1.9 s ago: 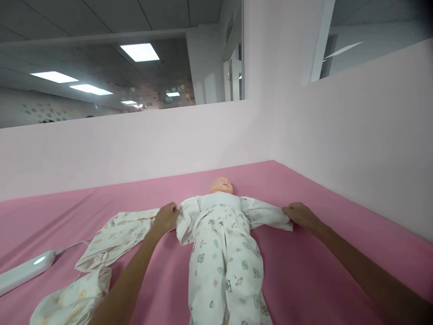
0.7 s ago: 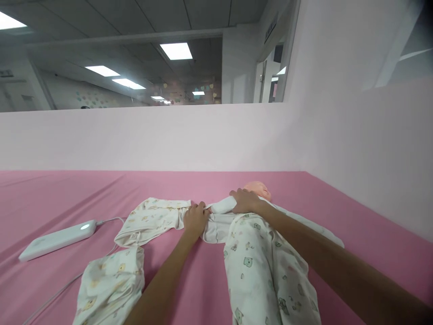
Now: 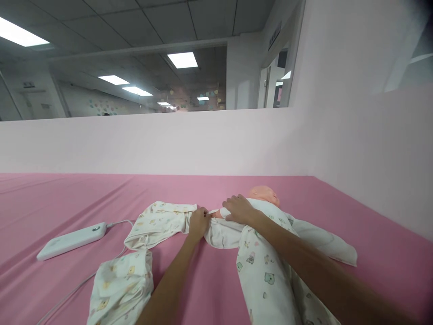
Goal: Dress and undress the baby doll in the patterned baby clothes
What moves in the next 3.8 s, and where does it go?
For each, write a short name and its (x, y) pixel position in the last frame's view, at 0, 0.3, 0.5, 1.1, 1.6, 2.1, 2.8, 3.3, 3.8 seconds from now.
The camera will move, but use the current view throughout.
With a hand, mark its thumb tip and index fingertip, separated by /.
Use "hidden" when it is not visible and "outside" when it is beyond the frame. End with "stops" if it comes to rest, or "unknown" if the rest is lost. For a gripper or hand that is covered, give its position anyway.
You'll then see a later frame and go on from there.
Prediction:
baby doll with white cloth body: (267, 215) (269, 213) (264, 213) (263, 211) (269, 210) (256, 210) (254, 209) (255, 210) (252, 210)
green-patterned baby shirt: (224, 233) (223, 230) (220, 231) (310, 233) (305, 232) (316, 237) (322, 241) (329, 249) (320, 245)
left hand: (206, 215)/(209, 218) (206, 216)/(208, 217) (209, 213)/(209, 216) (194, 208)/(196, 208) (276, 204)/(273, 202) (290, 220)/(287, 221) (316, 230)/(314, 228) (322, 234)/(317, 225) (317, 226)/(312, 214)
right hand: (227, 217)/(227, 210) (225, 210)/(225, 202) (220, 214)/(220, 206) (345, 222)/(341, 228) (345, 235)/(346, 246) (409, 240)/(402, 247) (327, 229)/(324, 227) (340, 234)/(343, 243) (345, 242)/(345, 249)

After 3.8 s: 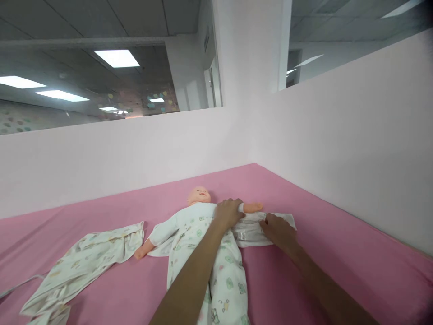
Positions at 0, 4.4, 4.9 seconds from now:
green-patterned baby shirt: (251, 230) (312, 219) (312, 219)

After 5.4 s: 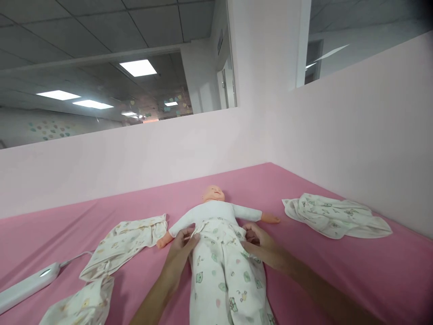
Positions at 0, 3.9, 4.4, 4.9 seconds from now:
green-patterned baby pants: (224, 269) (251, 323) (254, 213) (254, 238)
left hand: (206, 234)/(198, 221) outside (184, 143)/(182, 163) (248, 156)/(257, 170)
right hand: (241, 244)/(240, 236) (356, 324)/(371, 320) (278, 134)/(322, 143) unknown

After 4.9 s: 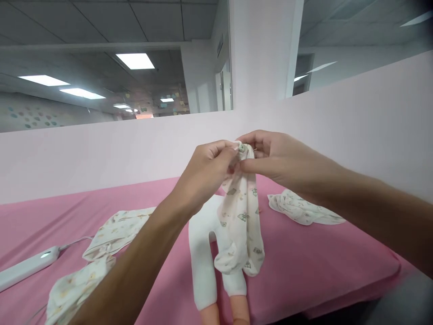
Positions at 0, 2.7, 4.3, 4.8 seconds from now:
green-patterned baby pants: (240, 215) hidden (303, 206) (303, 206)
yellow bear-print baby shirt: (120, 231) (120, 231) (174, 228) (201, 225)
left hand: (238, 148)/(243, 158) (161, 231)/(166, 224) (151, 186)/(137, 188) (165, 190)/(158, 193)

